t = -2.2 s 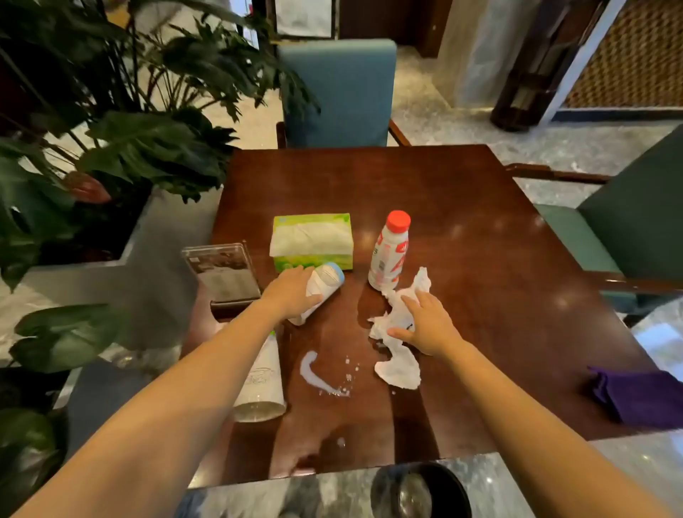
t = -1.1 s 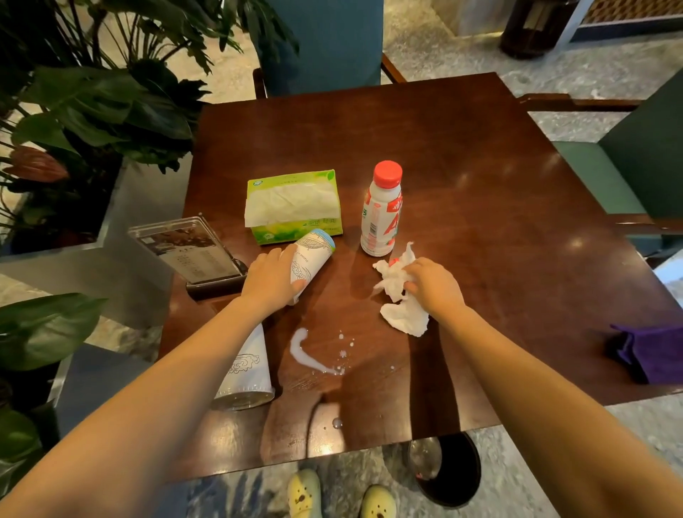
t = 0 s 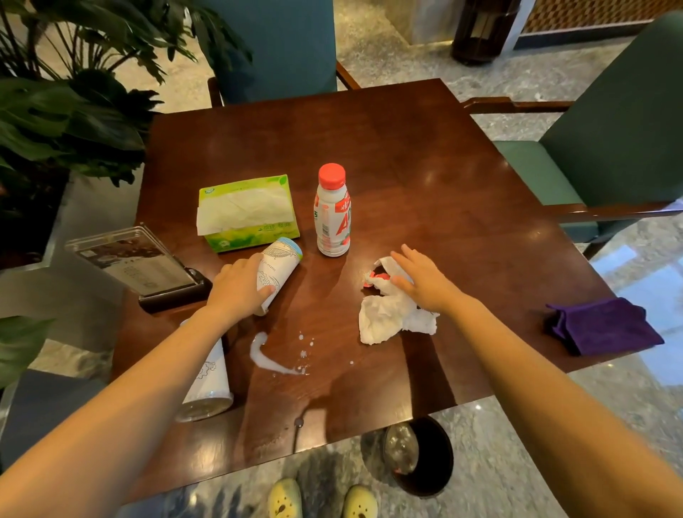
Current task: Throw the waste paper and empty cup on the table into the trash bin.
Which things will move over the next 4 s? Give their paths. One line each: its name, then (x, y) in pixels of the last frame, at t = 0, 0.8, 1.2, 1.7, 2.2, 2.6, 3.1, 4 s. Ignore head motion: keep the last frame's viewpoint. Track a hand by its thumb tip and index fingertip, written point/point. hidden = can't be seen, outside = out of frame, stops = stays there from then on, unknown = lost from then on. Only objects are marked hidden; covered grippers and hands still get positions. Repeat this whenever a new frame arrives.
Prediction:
white paper cup with blue base: (273, 271) (274, 271) (274, 271) (280, 274) (406, 330) (473, 478) (412, 455) hidden
crumpled white waste paper: (394, 304) (392, 315) (393, 312) (386, 307) (456, 344) (502, 460) (425, 454) (410, 449)
left hand: (274, 287)/(259, 254) (274, 286)/(259, 254) (274, 287)/(259, 254) (279, 290)/(264, 259) (407, 337)/(400, 302) (479, 485)/(464, 442) (422, 454)/(406, 434) (434, 464)/(423, 445)
right hand: (393, 278)/(392, 254) (391, 295)/(381, 282) (380, 321)/(374, 281) (387, 305)/(383, 295) (471, 357)/(473, 347) (532, 489)/(531, 484) (454, 463)/(455, 458) (450, 468)/(458, 456)

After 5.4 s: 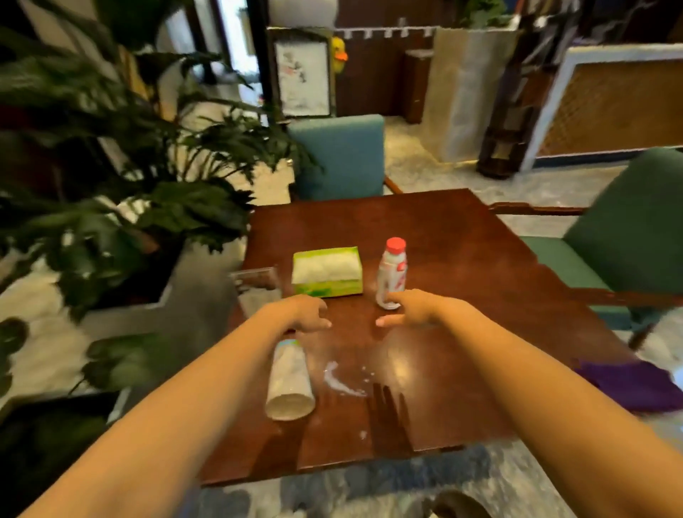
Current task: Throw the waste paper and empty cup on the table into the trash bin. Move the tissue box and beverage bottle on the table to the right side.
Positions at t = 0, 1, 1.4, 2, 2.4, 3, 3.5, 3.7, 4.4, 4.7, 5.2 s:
white paper cup with blue base: (289, 379) (299, 359) (349, 313) (567, 360) (595, 475) outside outside outside outside outside hidden
left hand: (332, 321)/(325, 303) (288, 371)/(284, 360) (342, 330)/(340, 315) (583, 396)/(565, 344) (568, 442)/(564, 406) (544, 435)/(542, 402) (546, 437)/(544, 402) (545, 441)/(543, 404) (576, 411)/(563, 392) (526, 352)/(513, 331) (366, 312)/(355, 289)
right hand: (375, 323)/(385, 301) (282, 356)/(293, 346) (331, 300)/(340, 299) (579, 334)/(590, 324) (619, 464)/(632, 430) outside outside outside (638, 451)/(645, 432) (590, 380)/(600, 348) (432, 305)/(442, 273)

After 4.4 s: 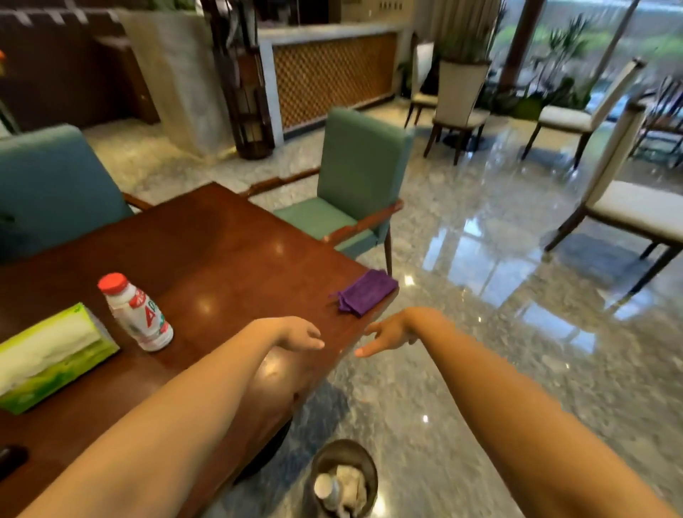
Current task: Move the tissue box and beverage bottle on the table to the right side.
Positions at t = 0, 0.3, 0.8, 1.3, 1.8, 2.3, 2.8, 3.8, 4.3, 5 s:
green tissue box: (51, 355) (51, 355) (51, 355) (51, 355) (67, 361) (60, 368) (99, 331) (279, 239) (278, 235) (274, 236)
white beverage bottle with red cap: (137, 313) (137, 313) (137, 313) (137, 313) (142, 314) (164, 289) (226, 246) (319, 235) stops
left hand: (322, 343)/(317, 332) (264, 324)/(258, 309) (79, 388)/(63, 366) (74, 348)/(30, 320) (95, 349)/(51, 306) (91, 344)/(67, 313) (127, 305)/(100, 289) (301, 231)/(285, 215) (290, 238)/(275, 212) (176, 280)/(173, 269)
right hand: (354, 350)/(365, 327) (302, 323)/(316, 287) (153, 336)/(167, 291) (120, 327)/(135, 278) (132, 327)/(132, 299) (151, 298)/(157, 275) (214, 252)/(222, 232) (309, 238)/(319, 223) (305, 235)/(323, 220) (226, 275)/(250, 248)

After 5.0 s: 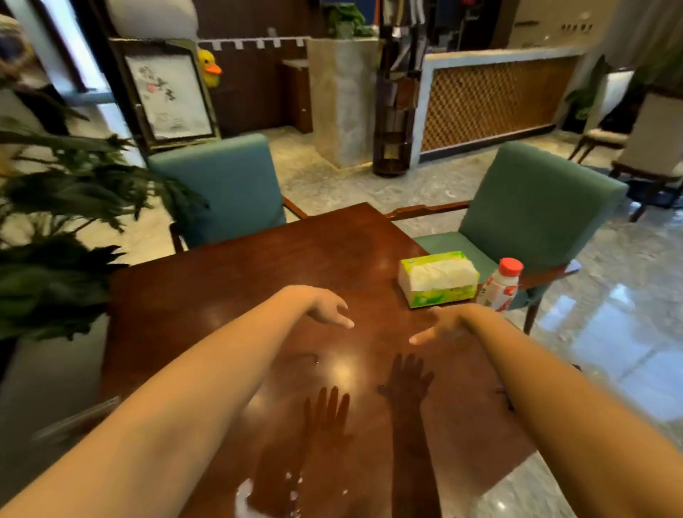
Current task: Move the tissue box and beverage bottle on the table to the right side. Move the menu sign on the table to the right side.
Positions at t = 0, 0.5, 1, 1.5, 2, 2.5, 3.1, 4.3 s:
clear menu sign with black base: (80, 429) (80, 429) (80, 429) (110, 448) (120, 430) (254, 379) (450, 363) (448, 306)
left hand: (354, 325)/(345, 306) (67, 397)/(80, 360) outside (120, 480)/(104, 444) (124, 446)/(124, 433) (241, 403)/(242, 388) (441, 379)/(438, 370) (441, 319)/(433, 319)
right hand: (409, 337)/(430, 304) (159, 408)/(182, 351) (50, 452)/(50, 387) (82, 438)/(74, 416) (92, 399)/(82, 392) (273, 373)/(265, 307) (514, 343)/(497, 315) (484, 283)/(474, 268)

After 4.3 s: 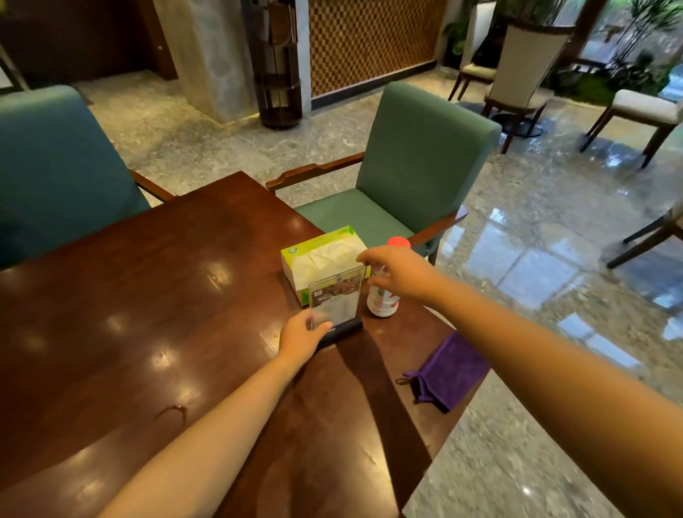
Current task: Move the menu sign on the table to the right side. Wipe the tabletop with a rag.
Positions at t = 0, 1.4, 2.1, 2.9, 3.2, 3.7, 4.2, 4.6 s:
purple rag: (449, 371) (449, 371) (450, 361) (369, 393) (211, 463) outside outside outside
left hand: (332, 322)/(323, 322) (461, 392)/(443, 351) (450, 388)/(435, 350) (344, 398)/(355, 377) (154, 490)/(179, 455) outside outside outside
right hand: (369, 278)/(357, 259) (469, 398)/(475, 353) (474, 361)/(466, 346) (397, 373)/(388, 361) (237, 431)/(234, 411) outside outside outside

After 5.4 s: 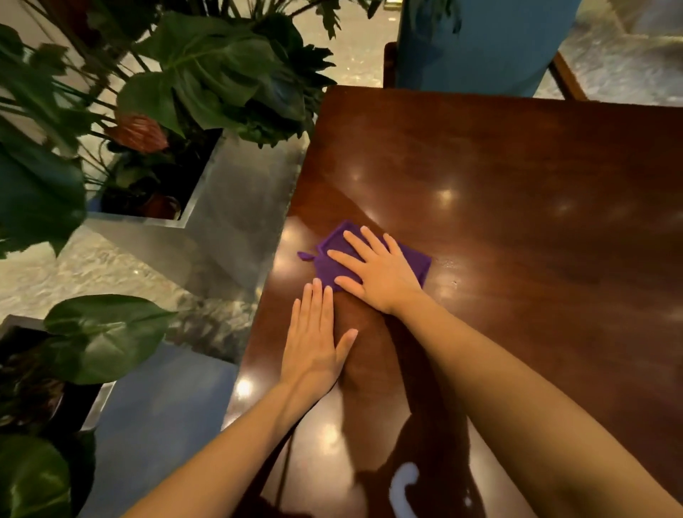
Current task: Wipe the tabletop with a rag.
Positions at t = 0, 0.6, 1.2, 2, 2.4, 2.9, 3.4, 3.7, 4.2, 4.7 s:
purple rag: (368, 263) (577, 296) (622, 384) (350, 333) (307, 411) (395, 502) outside outside outside outside
left hand: (353, 322)/(324, 290) (430, 332)/(409, 285) (431, 332)/(407, 286) (289, 450)/(263, 404) outside/(269, 515) outside outside outside outside outside
right hand: (338, 278)/(332, 248) (536, 291)/(542, 265) (594, 346)/(629, 339) (315, 319)/(334, 287) (270, 443)/(258, 400) outside/(339, 500) outside outside outside outside

